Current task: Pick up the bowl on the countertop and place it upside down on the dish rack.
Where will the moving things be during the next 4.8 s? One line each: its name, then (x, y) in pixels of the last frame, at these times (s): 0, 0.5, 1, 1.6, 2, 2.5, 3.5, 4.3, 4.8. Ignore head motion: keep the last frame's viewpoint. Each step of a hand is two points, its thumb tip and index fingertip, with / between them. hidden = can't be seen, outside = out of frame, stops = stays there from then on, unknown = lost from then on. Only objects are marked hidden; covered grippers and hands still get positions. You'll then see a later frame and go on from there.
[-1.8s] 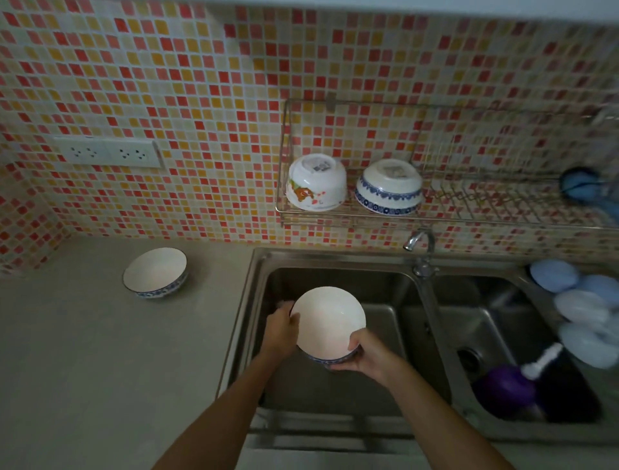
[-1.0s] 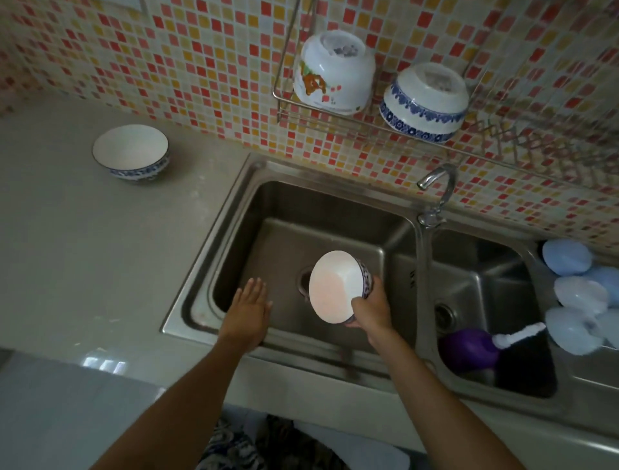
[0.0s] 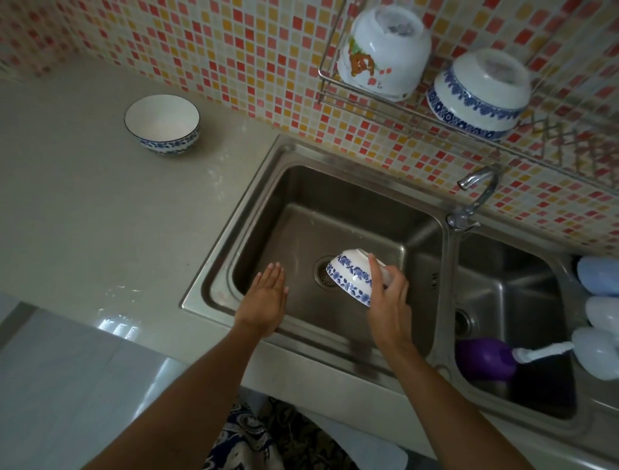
white bowl with blue floral band: (357, 276) (381, 248) (460, 78) outside (401, 39) (386, 45) (399, 60) (394, 59) (394, 59)
left hand: (286, 285)/(281, 266) (305, 187)/(296, 151) (355, 77)/(351, 28) (357, 77)/(350, 27) (356, 80)/(349, 27) (359, 79)/(352, 28) (407, 70)/(418, 2) (193, 105)/(184, 83) (133, 111)/(130, 111)
right hand: (376, 304)/(377, 258) (395, 284)/(398, 249) (503, 100)/(502, 77) outside (403, 75)/outside (393, 85)/(388, 3) (447, 93)/(515, 60) (289, 151)/(292, 125) (178, 134)/(193, 144)

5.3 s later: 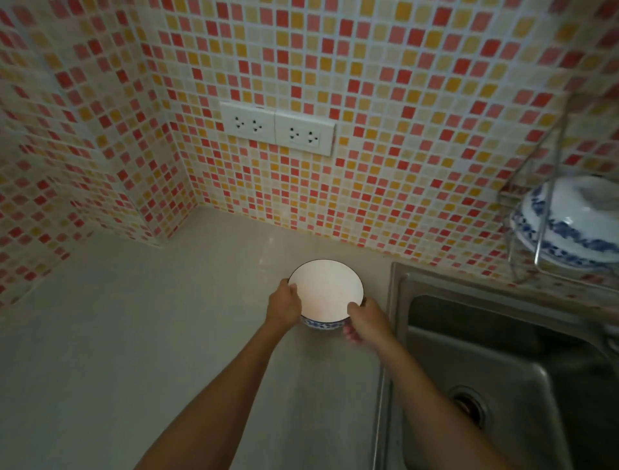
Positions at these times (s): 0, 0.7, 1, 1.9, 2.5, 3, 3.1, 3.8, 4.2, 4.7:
white bowl with blue floral band: (326, 294) (522, 412) (564, 459) outside (558, 466) (577, 460) (596, 456) outside outside outside
left hand: (291, 284)/(292, 282) (486, 384)/(470, 374) (514, 449)/(497, 439) outside/(450, 445) outside/(453, 443) outside/(455, 442) outside/(456, 431) outside outside outside
right hand: (350, 309)/(350, 309) (552, 453)/(534, 412) outside/(580, 460) outside/(605, 460) outside/(592, 453) outside/(590, 468) outside/(606, 467) outside outside outside

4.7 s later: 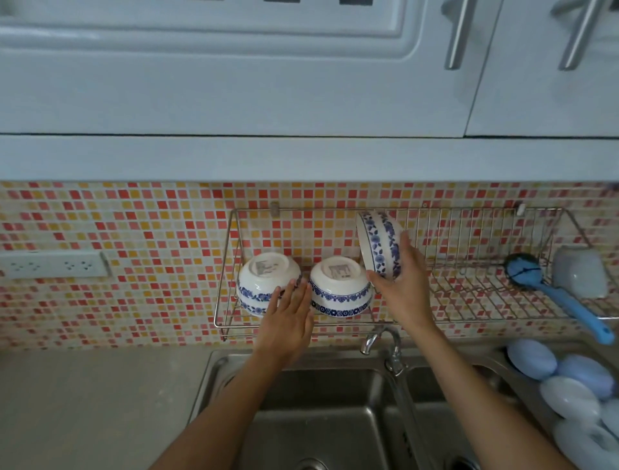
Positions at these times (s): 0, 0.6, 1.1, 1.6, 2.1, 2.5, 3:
white bowl with blue floral band: (381, 244) (342, 272) (341, 274) (343, 274) (341, 275) (339, 276) (334, 277)
left hand: (314, 309)/(308, 279) (317, 311)/(317, 281) (322, 302)/(309, 267) (339, 306)/(335, 253) (343, 310)/(327, 262) (288, 296)/(262, 261) (287, 299)/(262, 265)
right hand: (366, 271)/(399, 230) (350, 303)/(348, 255) (351, 303)/(337, 260) (334, 290)/(360, 255) (335, 297)/(348, 260) (326, 291)/(347, 258) (325, 292)/(347, 261)

